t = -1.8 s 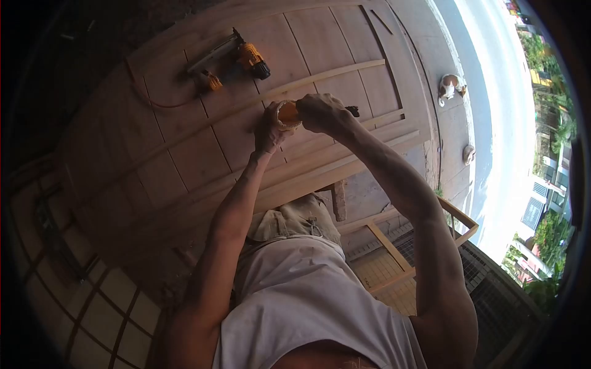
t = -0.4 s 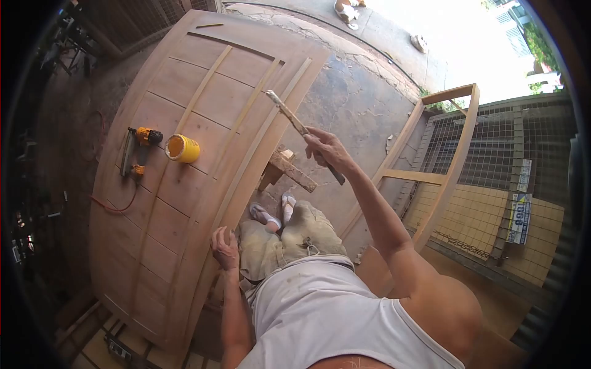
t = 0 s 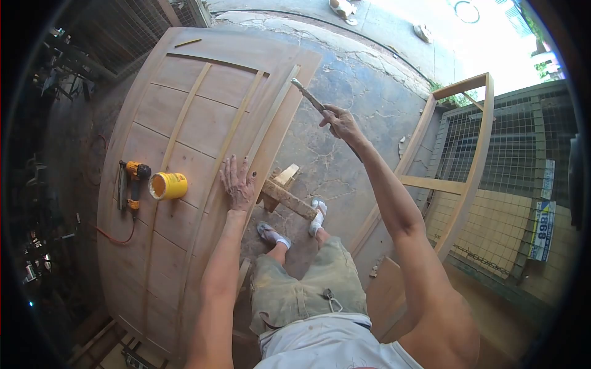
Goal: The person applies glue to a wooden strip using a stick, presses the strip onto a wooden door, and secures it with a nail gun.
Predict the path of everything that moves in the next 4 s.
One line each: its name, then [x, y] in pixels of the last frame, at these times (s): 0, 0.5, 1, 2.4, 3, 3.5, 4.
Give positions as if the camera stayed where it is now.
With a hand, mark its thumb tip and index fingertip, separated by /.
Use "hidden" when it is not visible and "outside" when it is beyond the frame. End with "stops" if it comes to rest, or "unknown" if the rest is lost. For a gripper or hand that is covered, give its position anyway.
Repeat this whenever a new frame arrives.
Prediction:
flat glue applicator stick with dark end: [326, 115] [324, 88] [324, 76] [307, 130] [310, 132] [319, 107] [295, 146]
left hand: [251, 172]/[244, 157] [251, 170]/[247, 155] [250, 171]/[247, 156] [250, 170]/[245, 154] [248, 170]/[243, 162] [250, 172]/[247, 167] [247, 179]/[234, 168]
right hand: [324, 112]/[320, 110] [326, 90]/[325, 88] [329, 77]/[327, 78] [311, 130]/[311, 129] [314, 135]/[311, 138] [316, 105]/[318, 106] [299, 150]/[298, 144]

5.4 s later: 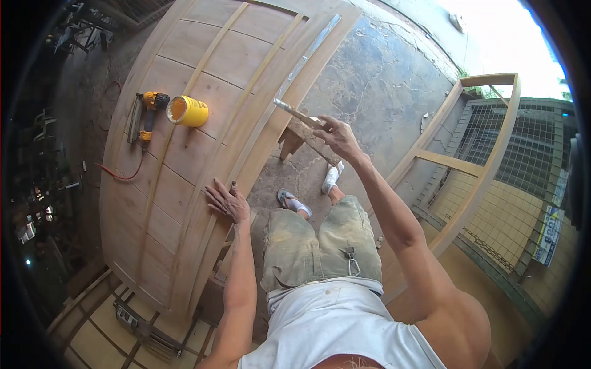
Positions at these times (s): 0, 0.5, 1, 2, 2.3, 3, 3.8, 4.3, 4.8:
yellow glue tub: [187, 112] [187, 112] [187, 112] [187, 112] [187, 112] [189, 115] [194, 107] [198, 107] [203, 117]
flat glue applicator stick with dark end: [317, 125] [303, 134] [302, 139] [279, 163] [277, 170] [182, 88] [199, 102] [220, 117] [228, 131]
left hand: [233, 183]/[213, 179] [221, 212]/[208, 202] [220, 211]/[208, 201] [220, 211]/[207, 201] [220, 212]/[207, 202] [196, 118]/[164, 111] [198, 117]/[175, 108] [204, 115]/[178, 106] [209, 126]/[181, 113]
right hand: [318, 130]/[319, 119] [307, 142]/[303, 131] [308, 141]/[304, 132] [291, 168]/[285, 159] [287, 181]/[283, 170] [174, 109]/[174, 105] [185, 106]/[191, 102] [207, 116]/[215, 115] [208, 131]/[211, 126]

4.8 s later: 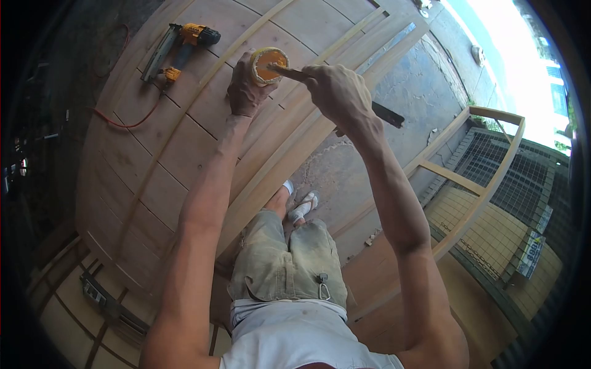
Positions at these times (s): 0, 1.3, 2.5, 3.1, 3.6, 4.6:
yellow glue tub: [269, 67] [255, 58] stops
flat glue applicator stick with dark end: [334, 90] [344, 159] [334, 177] [318, 173] [293, 202] [268, 225]
left hand: [280, 80]/[253, 52] [228, 191]/[219, 180] [215, 236]/[208, 228] stops
right hand: [310, 82]/[308, 78] [347, 166]/[345, 154] [332, 173]/[324, 166] [321, 181]/[319, 168] [297, 211]/[296, 198] [271, 233]/[270, 220]

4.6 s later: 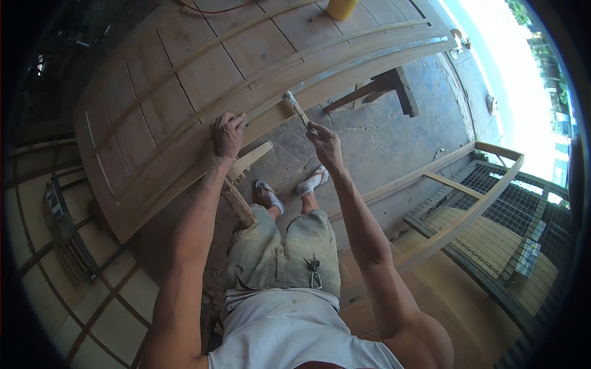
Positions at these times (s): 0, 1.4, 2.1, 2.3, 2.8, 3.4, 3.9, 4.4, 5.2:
yellow glue tub: [342, 7] [342, 7] [342, 7] [342, 7] [342, 7] [340, 0] [278, 37] [182, 86] [174, 89]
flat glue applicator stick with dark end: [308, 125] [302, 121] [303, 135] [358, 76] outside outside [331, 13] [234, 79] [309, 121]
left hand: [244, 126]/[243, 115] [209, 147]/[210, 137] [211, 149]/[210, 140] [212, 148]/[209, 140] [325, 37]/[298, 7] [353, 3]/outside [279, 45]/[265, 17] [189, 90]/[167, 79] [191, 168]/[184, 158]
right hand: [309, 133]/[311, 122] [300, 133]/[302, 118] [306, 146]/[305, 132] [365, 90]/[362, 74] outside outside [313, 14]/[314, 18] [231, 76]/[236, 77] [307, 125]/[309, 117]

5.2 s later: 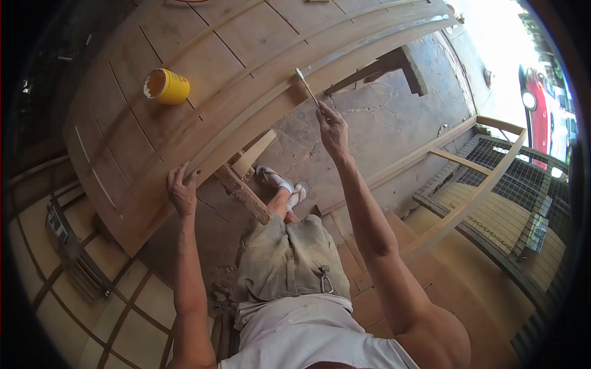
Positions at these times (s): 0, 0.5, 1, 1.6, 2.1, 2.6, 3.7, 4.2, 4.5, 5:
flat glue applicator stick with dark end: [319, 107] [325, 102] [296, 137] [266, 154] [260, 158] [238, 172] [219, 190] [210, 194] [204, 212] [194, 222]
left hand: [197, 170]/[187, 161] [194, 169]/[186, 161] [195, 169]/[188, 161] [169, 198]/[163, 190] [169, 198]/[164, 190] [165, 202]/[159, 194] [167, 201]/[162, 193] [152, 221]/[145, 212] stops
right hand: [318, 111]/[319, 102] [326, 105]/[326, 99] [296, 138]/[293, 132] [265, 158]/[268, 147] [260, 165]/[262, 155] [238, 177]/[241, 166] [222, 197]/[222, 186] [208, 200]/[212, 188] [203, 218]/[204, 208] [195, 229]/[194, 217]

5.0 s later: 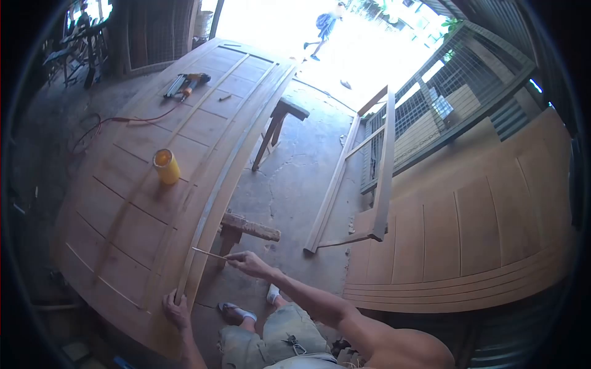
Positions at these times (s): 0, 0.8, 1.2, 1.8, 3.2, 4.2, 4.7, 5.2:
yellow glue tub: [166, 166] [166, 166] [166, 166] [166, 166] [166, 166] [165, 158] [163, 163] [160, 156]
flat glue applicator stick with dark end: [227, 258] [215, 258] [219, 275] [218, 273] [224, 179] [196, 121] [195, 155] [178, 135]
left hand: [184, 298]/[174, 291] [180, 305]/[173, 299] [181, 305]/[174, 300] [181, 305]/[174, 301] [164, 283]/[151, 277] [178, 164]/[157, 162] [156, 231]/[143, 224] [178, 161]/[157, 152]
right hand: [231, 262]/[225, 256] [216, 265]/[215, 255] [224, 282]/[221, 271] [221, 280]/[217, 270] [229, 180]/[228, 178] [186, 129]/[188, 127] [186, 160]/[193, 158] [160, 153]/[166, 143]

